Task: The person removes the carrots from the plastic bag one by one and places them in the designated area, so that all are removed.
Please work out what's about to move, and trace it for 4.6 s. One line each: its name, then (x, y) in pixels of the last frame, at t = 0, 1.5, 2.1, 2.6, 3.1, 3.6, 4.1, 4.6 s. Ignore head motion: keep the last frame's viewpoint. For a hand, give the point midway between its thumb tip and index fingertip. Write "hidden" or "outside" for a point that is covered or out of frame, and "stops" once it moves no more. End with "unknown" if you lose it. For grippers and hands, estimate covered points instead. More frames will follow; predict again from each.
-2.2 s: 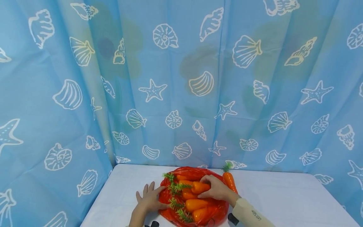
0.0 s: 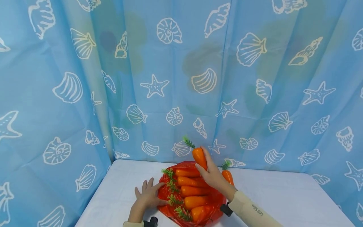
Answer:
orange carrot with green top: (202, 161) (210, 166) (220, 164) (230, 161) (241, 163) (251, 168) (252, 171) (250, 174)
right hand: (200, 154) (207, 156) (216, 154) (226, 152) (237, 154) (247, 158) (248, 161) (247, 167)

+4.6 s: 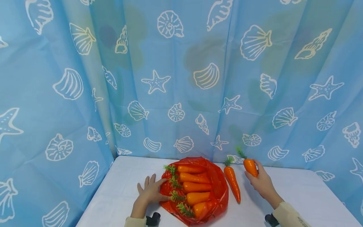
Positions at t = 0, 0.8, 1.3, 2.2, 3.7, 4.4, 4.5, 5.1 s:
orange carrot with green top: (253, 171) (250, 179) (248, 181) stops
right hand: (249, 163) (248, 171) (247, 173) (248, 179) stops

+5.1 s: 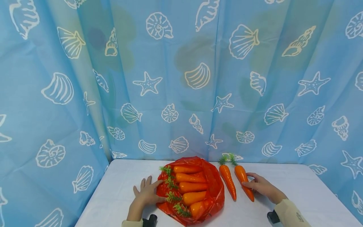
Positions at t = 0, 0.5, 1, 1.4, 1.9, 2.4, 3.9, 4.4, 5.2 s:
right hand: (244, 177) (245, 177) (250, 173) (251, 167) (238, 169) (222, 173) (202, 179) (199, 183) (198, 189)

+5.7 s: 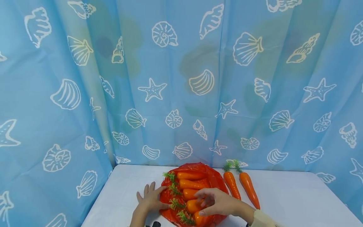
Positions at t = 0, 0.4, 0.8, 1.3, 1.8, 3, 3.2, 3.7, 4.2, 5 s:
right hand: (199, 198) (199, 201) (199, 201) (199, 204) (199, 210) (199, 215) (199, 217) (198, 216) (198, 212) (199, 213)

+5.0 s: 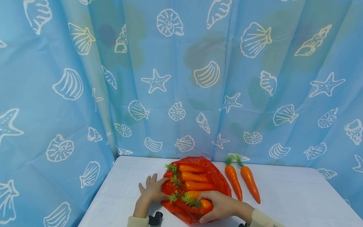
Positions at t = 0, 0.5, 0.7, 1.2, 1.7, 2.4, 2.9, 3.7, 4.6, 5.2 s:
orange carrot with green top: (208, 206) (210, 207) (211, 207) (214, 204) (216, 199) (219, 187) (225, 177) (230, 178) (249, 172) (258, 171)
right hand: (201, 206) (203, 205) (204, 205) (203, 199) (208, 192) (215, 174) (219, 165) (223, 166) (241, 159) (251, 157)

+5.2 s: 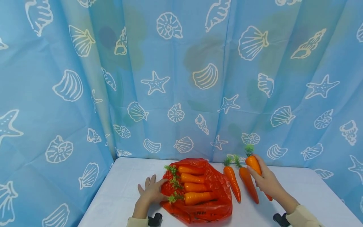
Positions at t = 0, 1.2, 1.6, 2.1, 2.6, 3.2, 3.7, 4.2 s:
orange carrot with green top: (256, 171) (264, 177) (264, 178) (267, 180) (266, 179) (264, 179) (263, 182) (263, 185)
right hand: (249, 158) (256, 165) (256, 168) (259, 170) (260, 171) (260, 175) stops

